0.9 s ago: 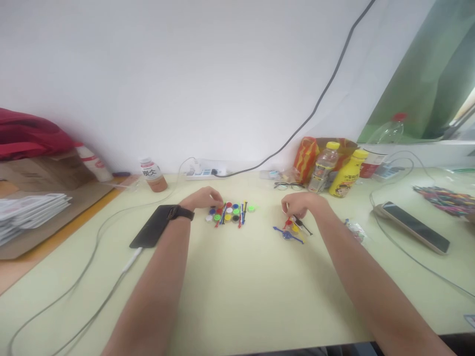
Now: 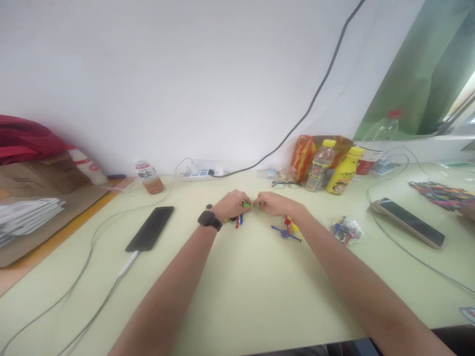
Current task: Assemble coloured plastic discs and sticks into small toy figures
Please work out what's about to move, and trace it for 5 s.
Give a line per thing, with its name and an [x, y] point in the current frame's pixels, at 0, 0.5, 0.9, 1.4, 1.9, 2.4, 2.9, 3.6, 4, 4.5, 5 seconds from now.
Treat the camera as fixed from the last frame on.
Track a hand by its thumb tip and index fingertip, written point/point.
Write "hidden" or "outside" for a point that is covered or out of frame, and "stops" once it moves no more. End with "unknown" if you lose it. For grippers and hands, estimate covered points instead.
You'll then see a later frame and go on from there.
red plastic disc: [287, 222] [287, 222] [283, 214] [269, 202] [260, 195] [261, 194] [256, 206] stops
red plastic stick: [287, 223] [287, 223] [281, 217] [271, 204] [261, 200] [263, 192] [272, 209] stops
white plastic disc: hidden hidden hidden hidden hidden hidden hidden [281, 203] [261, 187] [258, 192] [257, 192]
white plastic stick: hidden hidden hidden hidden hidden hidden hidden [283, 206] [261, 185] [258, 196] [258, 193]
left hand: [252, 210]/[252, 208] [249, 216]/[245, 205] [246, 218]/[246, 204] [249, 211]/[249, 207] [263, 196]/[261, 191] [263, 201]/[262, 203] [259, 210]/[258, 208] [259, 210]/[256, 207] [264, 193]/[264, 188] [261, 197]/[260, 193] [261, 202]/[258, 200]
right hand: [265, 209]/[255, 210] [287, 218]/[279, 216] [286, 221]/[283, 219] [261, 199]/[267, 201] [256, 193]/[259, 194] [264, 196]/[261, 196] [285, 215]/[286, 208] [279, 201]/[276, 199] [263, 187]/[262, 178] [259, 196]/[259, 193] [259, 199]/[258, 197]

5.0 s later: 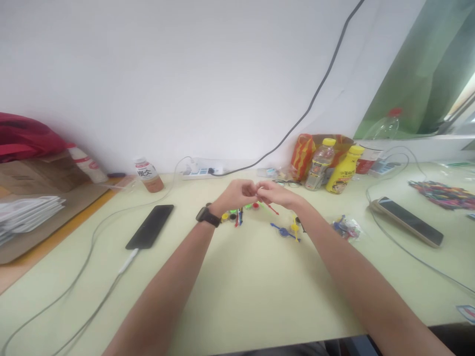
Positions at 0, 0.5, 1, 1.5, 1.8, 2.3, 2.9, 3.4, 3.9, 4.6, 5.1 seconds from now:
white plastic disc: [256, 191] [255, 205] [254, 218] [247, 212] [248, 211] [249, 211] [249, 211] [249, 211] [249, 211] [249, 211] hidden
white plastic stick: [258, 192] [259, 197] [267, 203] [267, 203] [267, 203] hidden hidden hidden hidden hidden hidden
yellow plastic disc: [295, 227] [295, 227] [295, 227] [295, 229] [295, 224] [271, 187] [261, 185] [261, 194] [258, 212] stops
yellow plastic stick: [295, 229] [295, 229] [295, 229] [296, 233] [296, 227] [271, 188] [261, 188] [263, 192] [269, 207] hidden hidden
black plastic disc: [298, 220] [298, 220] [298, 220] [298, 220] [298, 220] [298, 220] [298, 220] [298, 220] [298, 220] [266, 190] [255, 206]
black plastic stick: [301, 224] [301, 224] [301, 224] [301, 224] [301, 224] [301, 224] [301, 224] [301, 224] [301, 224] [267, 194] [271, 203]
left hand: [260, 200]/[257, 198] [259, 205]/[253, 203] [256, 223]/[256, 219] [249, 217]/[253, 210] [250, 213]/[253, 203] [259, 197]/[259, 188] [265, 191]/[262, 188] [263, 203]/[262, 202] [260, 218]/[263, 213] [270, 198]/[269, 193] [264, 216]/[264, 211]
right hand: [258, 197]/[258, 196] [257, 202]/[257, 202] [274, 202]/[269, 199] [298, 233]/[290, 222] [301, 230]/[292, 218] [268, 198]/[270, 192] [262, 191]/[262, 186] [263, 196]/[261, 196] [289, 213]/[296, 207] [268, 195]/[267, 193] [274, 201]/[269, 198]

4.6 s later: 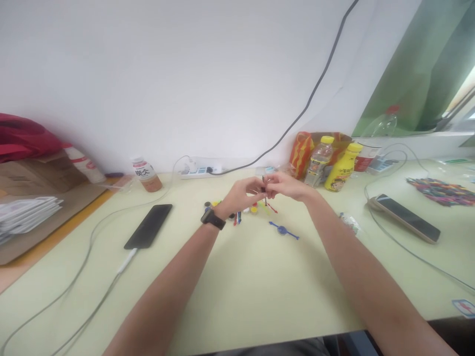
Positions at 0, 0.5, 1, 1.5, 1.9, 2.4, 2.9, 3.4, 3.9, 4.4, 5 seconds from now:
red plastic stick: [271, 207] [271, 207] [271, 207] [271, 207] [271, 207] [264, 207] [259, 207] stops
black plastic disc: [263, 189] [255, 203] [247, 215] [246, 216] hidden hidden hidden hidden hidden hidden hidden
black plastic stick: [265, 193] [270, 202] [266, 202] [266, 202] [266, 202] [262, 204] [258, 207] stops
blue plastic disc: [282, 229] [282, 229] [279, 222] [257, 217] [258, 222] hidden hidden hidden [255, 216] stops
blue plastic stick: [284, 230] [284, 230] [276, 222] [259, 222] [259, 220] [261, 211] [258, 214] [257, 214] [260, 211] stops
small clear plastic bag: [350, 223] [350, 223] [350, 223] [350, 223] [350, 223] [350, 223] [350, 223] [350, 223] [350, 223] [326, 225] [299, 198]
left hand: [268, 196]/[268, 191] [262, 214]/[263, 210] [250, 219]/[253, 216] [256, 224]/[258, 218] [256, 232]/[256, 230] [254, 222]/[258, 222] [255, 220]/[261, 215] [255, 220]/[260, 214] [269, 242]/[276, 230] stops
right hand: [267, 193]/[266, 191] [273, 199]/[268, 196] [278, 231]/[279, 226] [258, 217]/[258, 217] [264, 224]/[257, 219] [259, 202]/[260, 200] [259, 207]/[259, 206] [260, 212]/[259, 214] [292, 199]/[289, 196] [338, 221]/[343, 228] [305, 187]/[304, 186]

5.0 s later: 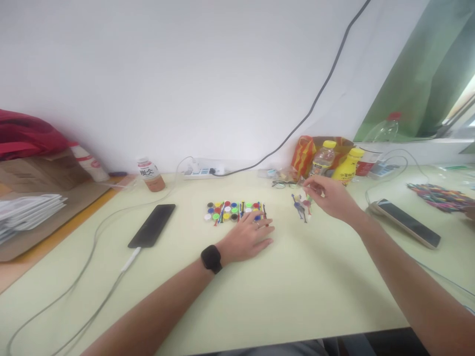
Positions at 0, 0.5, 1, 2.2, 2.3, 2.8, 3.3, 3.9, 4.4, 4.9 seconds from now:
small clear plastic bag: [304, 201] [315, 176] [294, 172] hidden hidden hidden hidden hidden hidden hidden
blue plastic disc: hidden [288, 212] [288, 212] hidden hidden [298, 201] [279, 199] [271, 207] stops
blue plastic stick: hidden [289, 213] [289, 213] hidden hidden [297, 200] [280, 200] [289, 211] stops
yellow plastic disc: hidden [294, 212] [294, 212] hidden hidden hidden hidden [294, 200] [297, 194] [282, 198]
yellow plastic stick: hidden hidden hidden hidden hidden hidden hidden [293, 201] [299, 196] [283, 199]
left hand: [271, 242]/[275, 233] [270, 242]/[275, 233] [269, 242]/[275, 233] [267, 235]/[272, 229] [266, 235]/[271, 229] [262, 223]/[268, 216] [281, 204]/[283, 200] [274, 212]/[273, 212] [274, 202]/[277, 197] [284, 205]/[283, 204]
right hand: [308, 190]/[307, 189] [331, 172]/[327, 167] [301, 170]/[296, 168] [301, 213]/[302, 213] [304, 212]/[303, 213] [297, 203]/[298, 204] [281, 202]/[281, 201] [292, 204]/[291, 199] [295, 195]/[292, 196] [284, 202]/[281, 201]

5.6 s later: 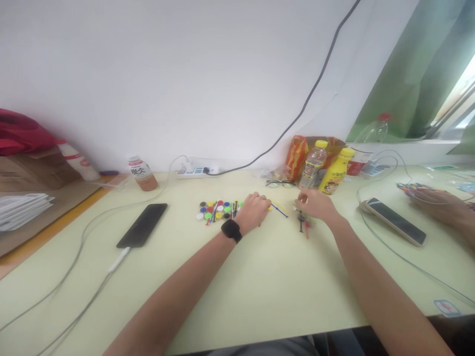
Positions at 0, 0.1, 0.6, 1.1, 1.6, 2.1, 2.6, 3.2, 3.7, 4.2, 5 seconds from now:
white plastic disc: [299, 204] [299, 204] [304, 195] [277, 193] [273, 196] [267, 214] stops
white plastic stick: hidden hidden [304, 195] [278, 192] [275, 199] [285, 203] hidden hidden hidden hidden hidden
black plastic disc: [301, 219] [301, 219] [301, 219] hidden hidden hidden [299, 215] [280, 196] [277, 197] [271, 205] [272, 213]
black plastic stick: [301, 222] [301, 222] [301, 222] [301, 222] [301, 222] [301, 222] [300, 220] [280, 198] [276, 200] [278, 201] [285, 211]
left hand: [269, 210]/[269, 212] [268, 209]/[269, 212] [268, 204]/[272, 199] [278, 197]/[278, 192] [275, 204]/[278, 200] [270, 220]/[273, 221] [266, 216]/[268, 210] [283, 195]/[281, 195] [281, 196]/[277, 195] [277, 212]/[278, 211] [274, 204]/[276, 203]
right hand: [297, 201]/[299, 203] [297, 203]/[300, 206] [297, 195]/[297, 198] [277, 192]/[278, 197] [277, 201]/[275, 201] [287, 202]/[285, 201] [298, 216]/[304, 216] [283, 194]/[283, 198] [277, 200]/[276, 200] [281, 203]/[273, 201] [309, 210]/[305, 210]

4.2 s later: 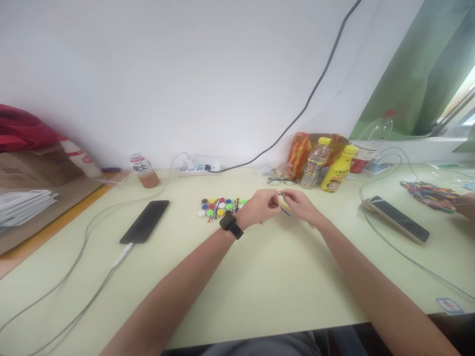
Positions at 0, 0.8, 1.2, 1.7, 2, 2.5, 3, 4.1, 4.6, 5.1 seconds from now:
black plastic stick: [281, 199] [288, 209] [288, 209] [288, 209] [288, 209] [288, 209] [288, 209] hidden hidden [281, 203]
green plastic disc: hidden [309, 212] [283, 190] [278, 194] [274, 201] [272, 218] hidden [270, 215] stops
green plastic stick: hidden [309, 212] [283, 188] [279, 194] [281, 202] [280, 207] [280, 207] hidden [282, 202] [282, 201]
red plastic disc: [305, 219] [305, 219] [305, 219] [305, 218] [305, 218] [306, 218] [301, 192] [280, 194] [279, 220] [278, 217]
red plastic stick: [308, 222] [308, 222] [308, 222] [308, 222] [308, 223] [308, 223] [301, 193] [282, 193] [283, 201] [281, 202]
left hand: [279, 209]/[280, 208] [276, 202]/[278, 200] [282, 197]/[282, 189] [280, 200]/[280, 194] [277, 208]/[277, 203] [272, 223]/[276, 222] [273, 216]/[276, 214] [279, 205]/[282, 203] [278, 224]/[280, 225] [283, 223]/[282, 220]
right hand: [283, 200]/[275, 198] [311, 208]/[307, 207] [286, 188]/[288, 187] [281, 198]/[279, 198] [284, 199]/[275, 200] [295, 211]/[303, 209] [297, 196]/[299, 197] [284, 199]/[279, 198] [279, 205]/[280, 200] [278, 206]/[277, 202]

